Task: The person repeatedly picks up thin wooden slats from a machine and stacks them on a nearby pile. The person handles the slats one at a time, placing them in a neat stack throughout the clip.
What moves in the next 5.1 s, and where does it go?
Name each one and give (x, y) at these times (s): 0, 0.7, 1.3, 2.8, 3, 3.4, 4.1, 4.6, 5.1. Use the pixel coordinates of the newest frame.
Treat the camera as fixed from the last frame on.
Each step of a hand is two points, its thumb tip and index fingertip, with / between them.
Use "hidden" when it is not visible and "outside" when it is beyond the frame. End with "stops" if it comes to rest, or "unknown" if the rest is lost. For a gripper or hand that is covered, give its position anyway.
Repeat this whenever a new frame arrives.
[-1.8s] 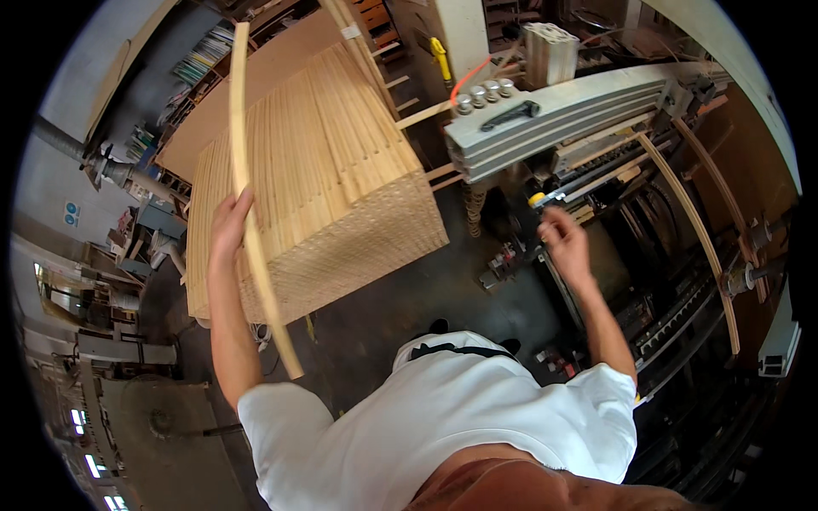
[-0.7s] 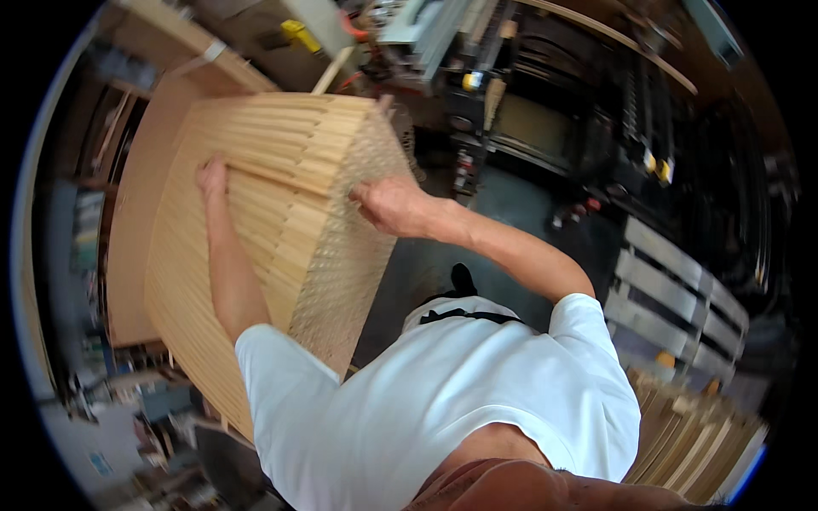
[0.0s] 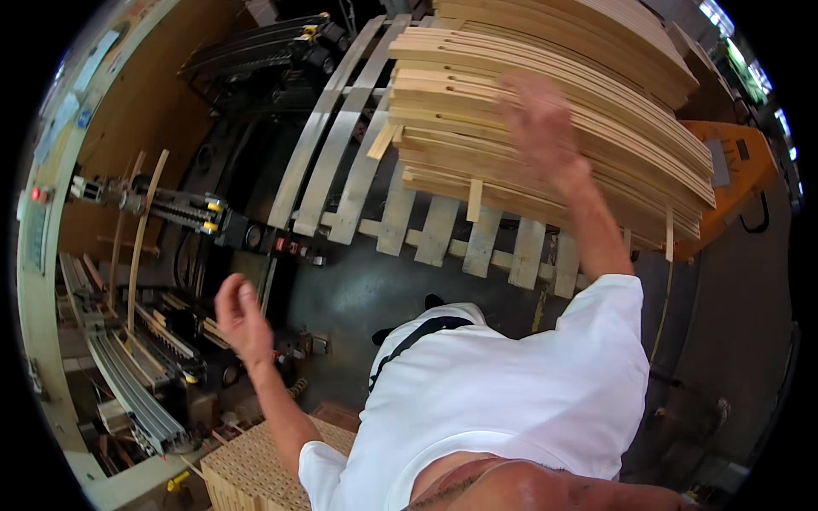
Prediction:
grooved wooden slat: (139, 236) (139, 236) (141, 243) (184, 322) (187, 337) (227, 435) outside outside hidden
grooved wooden slat: hidden (519, 32) (215, 173) (138, 243) (140, 240) (141, 242) (123, 290) stops
left hand: (244, 288)/(237, 277) (228, 263)/(223, 261) (156, 244)/(143, 243) (210, 314)/(206, 321) (212, 337)/(211, 346) (252, 438)/(251, 447) outside outside outside
right hand: (502, 106)/(502, 90) (545, 59)/(521, 27) (233, 173)/(209, 167) (146, 250)/(145, 251) (147, 249)/(146, 250) (144, 250)/(144, 249) (237, 386)/(233, 390) (274, 464)/(270, 465) (283, 441)/(276, 441)

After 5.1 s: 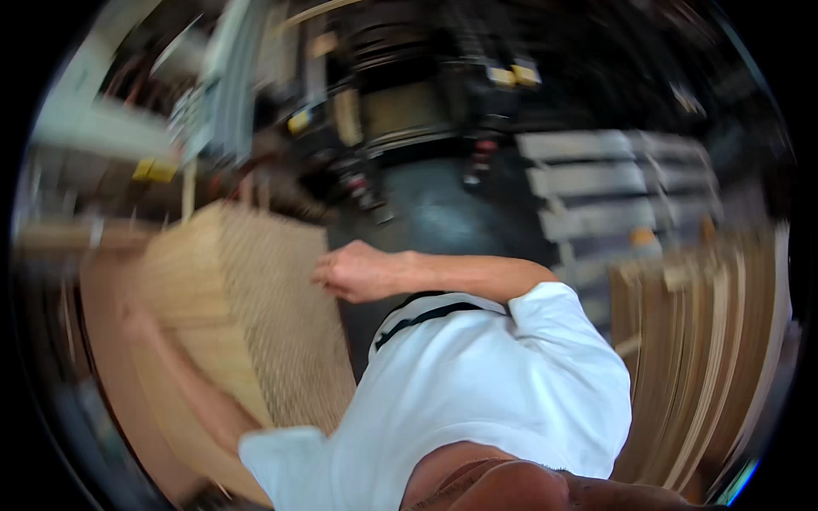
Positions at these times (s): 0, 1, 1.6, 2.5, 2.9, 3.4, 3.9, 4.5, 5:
grooved wooden slat: (343, 4) (343, 4) (343, 4) (440, 38) (392, 61) (391, 73) (395, 77) (403, 75) (362, 127)
grooved wooden slat: hidden (719, 380) (709, 224) (553, 57) (424, 12) outside outside stops
left hand: (124, 325)/(120, 334) (549, 191)/(550, 180) (432, 44)/(426, 32) (424, 68)/(419, 56) (435, 130)/(429, 118) (418, 141)/(404, 134) (411, 137)/(396, 132) (415, 135)/(397, 129) (380, 184)/(359, 179)
right hand: (327, 306)/(317, 296) (716, 385)/(721, 379) (713, 254)/(723, 215) (529, 62)/(517, 40) (423, 24)/(401, 13) outside outside/(376, 0) stops

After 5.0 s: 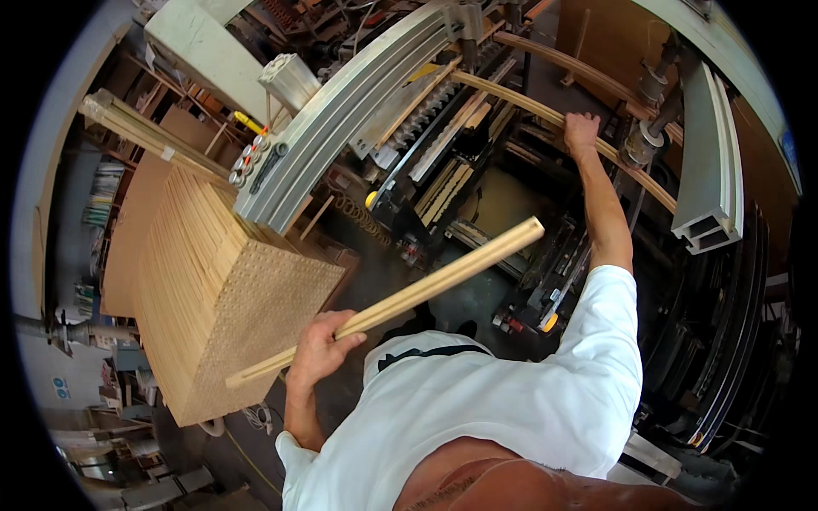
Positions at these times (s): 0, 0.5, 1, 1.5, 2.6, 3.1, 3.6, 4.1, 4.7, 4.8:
grooved wooden slat: (351, 327) (268, 331) (172, 359) (175, 265) hidden hidden hidden hidden hidden hidden
grooved wooden slat: (578, 128) (577, 129) (581, 129) (581, 129) (581, 129) (581, 129) (581, 129) (581, 129) (549, 159) (530, 206)
grooved wooden slat: hidden hidden hidden hidden hidden hidden outside outside (595, 359) (604, 289)
left hand: (362, 338)/(357, 318) (277, 352)/(268, 338) (165, 343)/(173, 345) (174, 246)/(175, 257) (155, 189)/(159, 171) outside outside (563, 178)/(569, 164) (564, 176)/(567, 161) (541, 225)/(543, 210)
right hand: (571, 126)/(570, 124) (569, 123)/(568, 122) (487, 131)/(487, 114) (350, 317)/(347, 301) (333, 430)/(338, 424) outside outside outside (586, 355)/(603, 330) (595, 284)/(602, 259)

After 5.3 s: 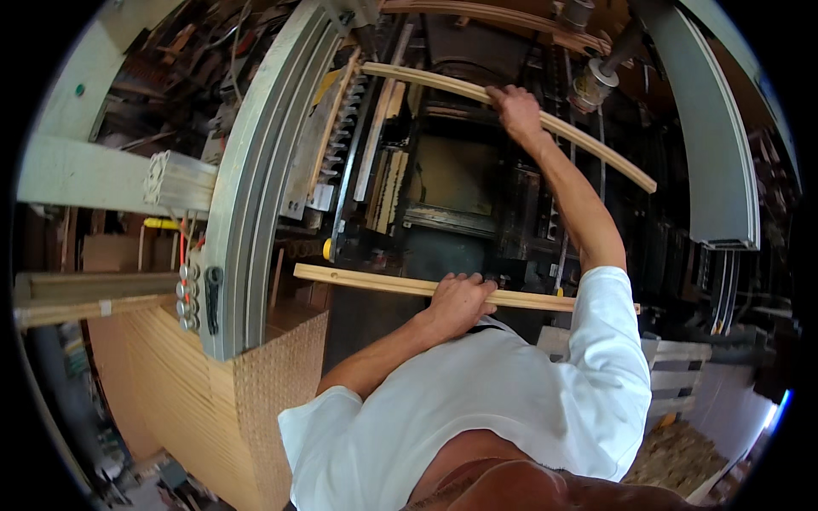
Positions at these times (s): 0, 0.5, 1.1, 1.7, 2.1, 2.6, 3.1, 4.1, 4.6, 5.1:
grooved wooden slat: (460, 291) (438, 330) (353, 408) (230, 488) (182, 401) (174, 372) hidden hidden hidden hidden
grooved wooden slat: (521, 109) (511, 84) (513, 84) (514, 84) (514, 84) (514, 84) (514, 84) (514, 84) (509, 79) (500, 233)
grooved wooden slat: hidden hidden hidden hidden hidden hidden hidden outside (572, 474) (612, 288)
left hand: (490, 308)/(491, 289) (475, 333)/(466, 315) (364, 420)/(347, 405) (241, 489)/(238, 482) (166, 382)/(175, 388) (156, 355)/(149, 358) (419, 470)/(428, 464) (512, 285)/(516, 268) (498, 92)/(497, 59) (504, 245)/(499, 226)
right hand: (499, 104)/(489, 91) (487, 81)/(481, 71) (488, 77)/(484, 68) (365, 283)/(352, 266) (334, 397)/(319, 385) (357, 418)/(348, 403) (459, 503)/(472, 500) outside (569, 470)/(586, 460) (598, 283)/(602, 260)

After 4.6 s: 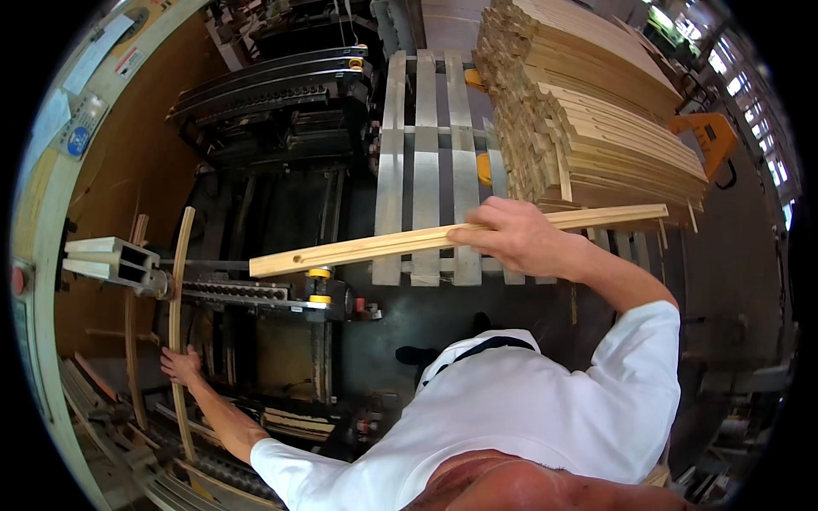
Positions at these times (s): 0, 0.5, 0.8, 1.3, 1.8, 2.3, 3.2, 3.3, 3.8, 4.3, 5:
grooved wooden slat: (175, 339) (274, 364) (341, 402) (375, 422) (376, 431) (457, 492) outside outside outside hidden hidden
grooved wooden slat: (492, 231) (281, 260) (213, 322) (178, 333) (175, 341) (176, 336) (167, 339) stops
left hand: (189, 345)/(164, 346) (291, 350)/(278, 355) (356, 370)/(344, 376) (387, 389)/(375, 399) (389, 404)/(380, 415) (475, 466)/(468, 477) outside outside outside outside (496, 284)/(484, 276)
right hand: (482, 243)/(457, 234) (280, 277)/(259, 281) (215, 344)/(206, 356) (179, 343)/(174, 347) (178, 355)/(176, 357) (177, 354)/(173, 357) (479, 453)/(470, 459) (488, 456)/(477, 461) outside (565, 431)/(558, 434) (647, 161)/(649, 154)

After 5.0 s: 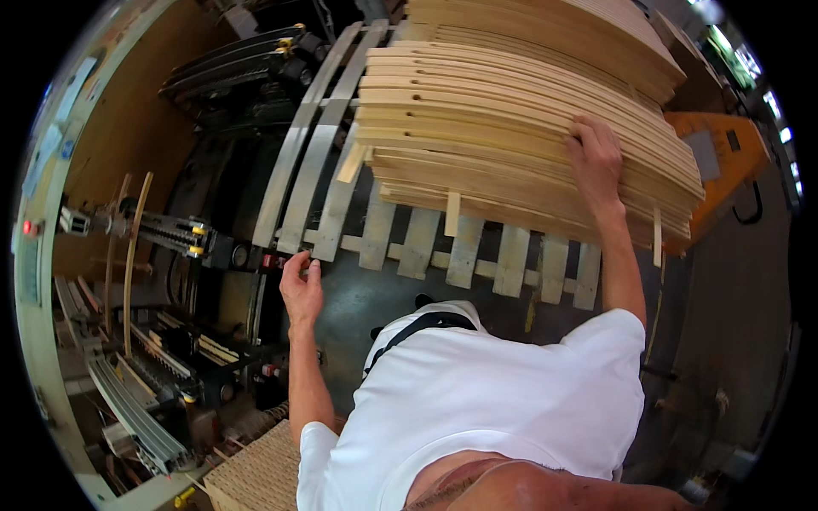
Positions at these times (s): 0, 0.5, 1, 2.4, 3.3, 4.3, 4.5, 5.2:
grooved wooden slat: (130, 262) (130, 262) (135, 269) (207, 342) (197, 437) outside outside outside
grooved wooden slat: (569, 126) (431, 108) (261, 234) (140, 262) (141, 264) (133, 254) stops
left hand: (315, 263)/(307, 252) (200, 293)/(194, 292) (147, 289)/(129, 287) (217, 319)/(214, 324) (226, 425)/(217, 430) outside outside outside
right hand: (571, 138)/(574, 126) (423, 127)/(393, 101) (252, 244)/(232, 231) (136, 273)/(135, 275) (135, 281)/(131, 279) (317, 462)/(318, 463) (310, 428)/(312, 428) (337, 377)/(330, 376)

